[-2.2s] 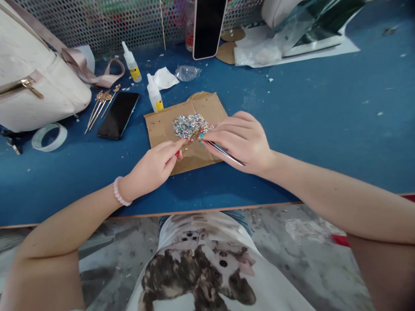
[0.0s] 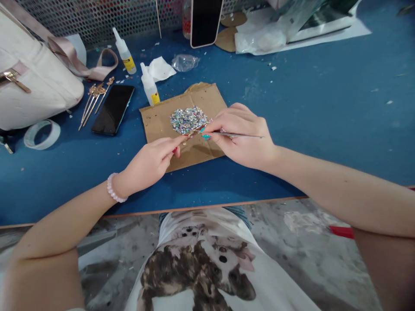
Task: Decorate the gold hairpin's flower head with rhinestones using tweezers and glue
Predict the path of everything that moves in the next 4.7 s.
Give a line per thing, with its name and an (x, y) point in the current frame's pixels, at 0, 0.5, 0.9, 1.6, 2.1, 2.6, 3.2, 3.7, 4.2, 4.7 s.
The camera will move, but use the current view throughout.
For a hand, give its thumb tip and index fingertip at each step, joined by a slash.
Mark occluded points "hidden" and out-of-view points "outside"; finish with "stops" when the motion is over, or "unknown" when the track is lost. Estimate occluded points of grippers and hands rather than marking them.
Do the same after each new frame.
metal tweezers: (232, 135) (231, 134) (233, 135) (225, 147) (228, 146) (227, 148) (230, 153) (233, 151) (232, 149) (229, 152)
left hand: (171, 151)/(190, 140) (169, 150)/(189, 138) (169, 151)/(189, 139) (172, 151)/(190, 141) (173, 152)/(192, 142) (174, 154)/(194, 142) (178, 155)/(196, 150) stops
right hand: (207, 129)/(206, 137) (206, 131)/(206, 138) (205, 131)/(205, 136) (201, 137)/(203, 137) (200, 137)/(202, 139) (200, 138)/(203, 140) (206, 139)/(207, 145) (208, 136)/(207, 143) (203, 137)/(204, 141) (204, 138)/(205, 142)

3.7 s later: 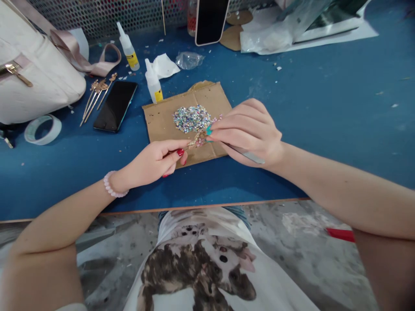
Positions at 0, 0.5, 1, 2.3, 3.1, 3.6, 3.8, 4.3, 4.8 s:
metal tweezers: (237, 149) (236, 148) (233, 151) (236, 146) (231, 156) (233, 157) (236, 152) (236, 148) (233, 153)

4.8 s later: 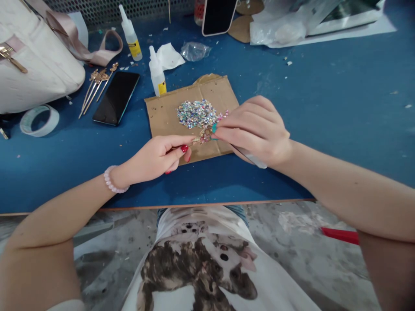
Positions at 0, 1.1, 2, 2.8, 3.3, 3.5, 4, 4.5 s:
gold hairpin with pink rhinestone flower head: (203, 136) (203, 135) (205, 132) (206, 134) (207, 137) (207, 137) (206, 137) (200, 151)
metal tweezers: (240, 150) (247, 150) (256, 132) (250, 149) (260, 123) (258, 122) (253, 120) (261, 112)
left hand: (183, 151)/(205, 145) (183, 150)/(203, 145) (184, 148)/(202, 134) (184, 151)/(208, 140) (183, 152)/(205, 145) (183, 152)/(208, 144) (181, 153)/(202, 143) (178, 153)/(196, 146)
right hand: (217, 133)/(215, 139) (219, 133)/(218, 140) (218, 130)/(216, 133) (215, 134)/(218, 138) (215, 130)/(220, 135) (215, 129)/(218, 136) (217, 129)/(219, 134) (220, 125)/(219, 131)

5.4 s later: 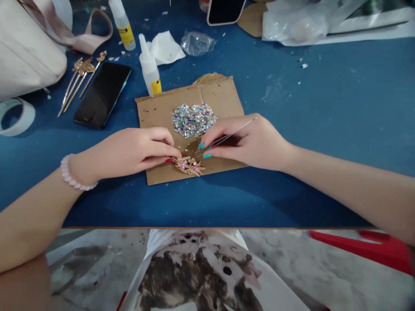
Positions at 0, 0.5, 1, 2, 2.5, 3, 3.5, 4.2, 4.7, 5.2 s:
metal tweezers: (226, 136) (220, 141) (225, 144) (231, 148) (229, 146) (229, 147) (237, 169) (249, 185) (225, 155) (223, 153)
left hand: (167, 159)/(178, 161) (177, 152)/(171, 152) (169, 146)/(175, 161) (177, 148)/(176, 156) (178, 148)/(174, 154) (178, 150)/(174, 154) (181, 145)/(173, 154) (179, 145)/(172, 154) (180, 147)/(172, 154) (172, 145)/(180, 160)
right hand: (202, 155)/(201, 153) (196, 156)/(199, 156) (198, 153)/(198, 157) (202, 149)/(200, 160) (205, 146)/(199, 158) (204, 146)/(200, 159) (202, 160)/(206, 171) (200, 185)/(208, 182) (205, 149)/(203, 162) (203, 146)/(201, 165)

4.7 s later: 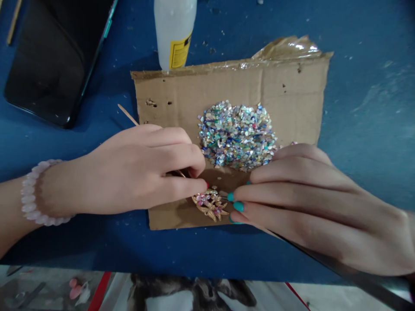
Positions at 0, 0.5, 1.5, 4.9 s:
metal tweezers: (311, 254) (309, 248) (228, 200) (293, 224)
left hand: (206, 179)/(188, 178) (196, 179)/(198, 189) (194, 178)/(197, 193) (202, 176)/(204, 192)
right hand: (263, 214)/(243, 216) (262, 210)/(238, 218) (258, 238)/(246, 240) (254, 221)/(234, 220)

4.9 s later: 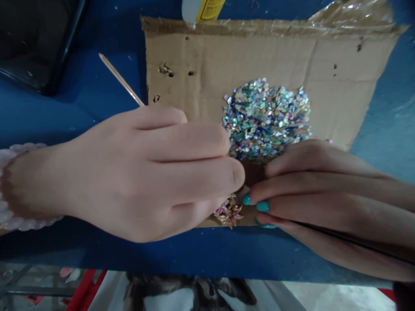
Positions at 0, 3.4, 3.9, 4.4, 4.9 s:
gold hairpin with pink rhinestone flower head: (226, 210) (225, 211) (232, 228) (225, 217) (218, 202)
metal tweezers: (331, 235) hidden hidden hidden (319, 218)
left hand: (228, 173)/(220, 190) (226, 183)/(195, 196) (231, 228)/(225, 209) (222, 193)/(212, 193) (196, 182)/(192, 170)

